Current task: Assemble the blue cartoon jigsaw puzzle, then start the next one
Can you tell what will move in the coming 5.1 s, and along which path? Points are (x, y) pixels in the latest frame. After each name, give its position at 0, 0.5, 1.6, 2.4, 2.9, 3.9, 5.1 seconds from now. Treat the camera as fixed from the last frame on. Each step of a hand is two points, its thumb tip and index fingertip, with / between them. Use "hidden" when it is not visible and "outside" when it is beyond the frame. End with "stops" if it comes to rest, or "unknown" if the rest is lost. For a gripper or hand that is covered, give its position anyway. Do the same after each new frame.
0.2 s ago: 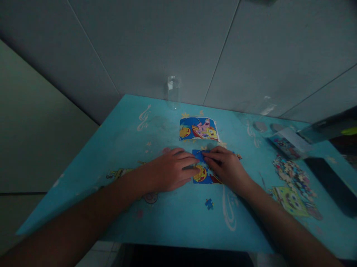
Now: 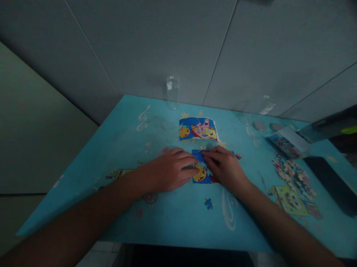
blue jigsaw piece with a dark patch: (209, 203) (209, 203) (209, 204) (207, 206) (217, 165) (211, 168) (211, 171)
right hand: (206, 157)/(200, 155) (212, 170)/(202, 162) (216, 206)/(208, 199) (212, 211)/(209, 209) (223, 170)/(219, 169) (218, 173)/(212, 172) (214, 176)/(208, 168)

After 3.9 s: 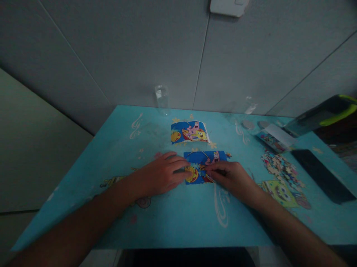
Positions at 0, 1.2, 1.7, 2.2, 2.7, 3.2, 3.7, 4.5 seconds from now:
blue jigsaw piece with a dark patch: (204, 168) (203, 172) (206, 167) (205, 167) (204, 164) (199, 166) (197, 165) (196, 166)
right hand: (209, 173)/(204, 173) (206, 176)/(200, 169) (210, 169)/(204, 165) (206, 168)/(203, 166) (208, 166)/(206, 164) (203, 166)/(198, 164) (202, 166)/(195, 164) (200, 169)/(192, 169)

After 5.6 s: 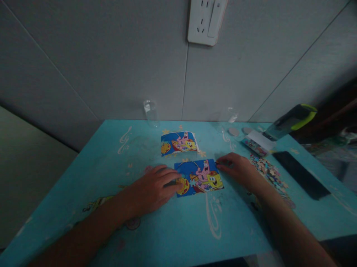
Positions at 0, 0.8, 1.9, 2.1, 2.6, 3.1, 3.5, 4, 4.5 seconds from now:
red and blue jigsaw piece: (218, 162) (219, 161) (198, 174) (195, 178) (195, 183) (193, 183) stops
right hand: (219, 165)/(218, 163) (222, 163)/(220, 161) (202, 175)/(199, 175) (198, 179)/(195, 178) (199, 180)/(196, 183) (198, 189)/(193, 185) (197, 185)/(194, 184) (197, 189)/(190, 189) (200, 190)/(190, 187)

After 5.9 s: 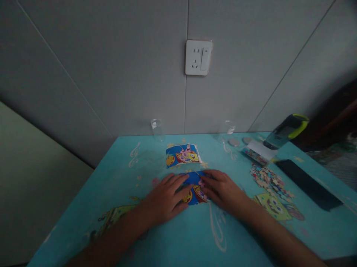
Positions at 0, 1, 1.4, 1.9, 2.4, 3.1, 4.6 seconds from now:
blue cartoon jigsaw puzzle: (195, 187) (202, 190) (202, 189) (194, 168) (191, 152) (191, 150) (193, 147)
blue cartoon reference sheet: (182, 155) (184, 153) (163, 159) (153, 164) (158, 153) (159, 150) (158, 150)
pink and turquoise cartoon reference sheet: (259, 153) (259, 153) (259, 153) (259, 153) (259, 153) (259, 153) (268, 147)
left hand: (187, 205)/(193, 188) (185, 175)/(188, 161) (160, 176)/(166, 168) (149, 180)/(158, 170) (153, 164)/(162, 159) (156, 163)/(162, 156) (203, 153)/(201, 146)
right hand: (204, 189)/(199, 179) (195, 214)/(185, 189) (193, 207)/(183, 191) (186, 180)/(179, 169) (183, 161)/(178, 153) (183, 159)/(178, 151) (276, 159)/(274, 155)

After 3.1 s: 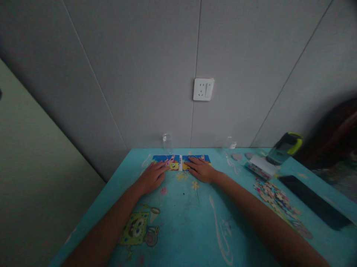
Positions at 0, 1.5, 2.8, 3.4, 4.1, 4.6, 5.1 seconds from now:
pink and turquoise cartoon reference sheet: (261, 168) (268, 161) (159, 189) (162, 190) (162, 186) stops
pile of loose pastel jigsaw pieces: (273, 197) (273, 197) (265, 193) (228, 192) (218, 196) (212, 191) (212, 192)
left hand: (164, 174)/(170, 168) (208, 166)/(205, 160) (154, 181)/(146, 166) (162, 191)/(162, 184) (199, 204)/(203, 197) (197, 211)/(202, 206) (194, 207)/(199, 202)
right hand: (189, 171)/(184, 164) (277, 173)/(274, 170) (261, 194)/(256, 181) (223, 196)/(217, 181) (231, 179)/(225, 175) (212, 204)/(207, 201) (211, 212)/(205, 211)

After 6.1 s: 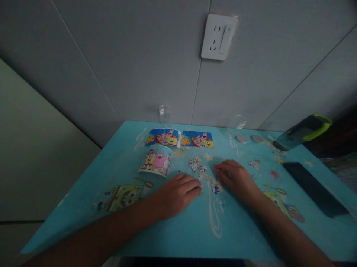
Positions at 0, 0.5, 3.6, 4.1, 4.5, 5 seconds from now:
pile of loose pastel jigsaw pieces: (215, 175) (213, 171) (225, 176) stops
left hand: (197, 197)/(203, 192) (196, 198)/(199, 195) (197, 188)/(204, 182) (188, 185)/(200, 179) (188, 182)/(197, 177) (195, 190)/(199, 186)
right hand: (217, 172)/(212, 171) (206, 184)/(202, 183) (233, 156)/(231, 151) (237, 170)/(238, 168) (231, 172)/(232, 171) (229, 174)/(229, 176)

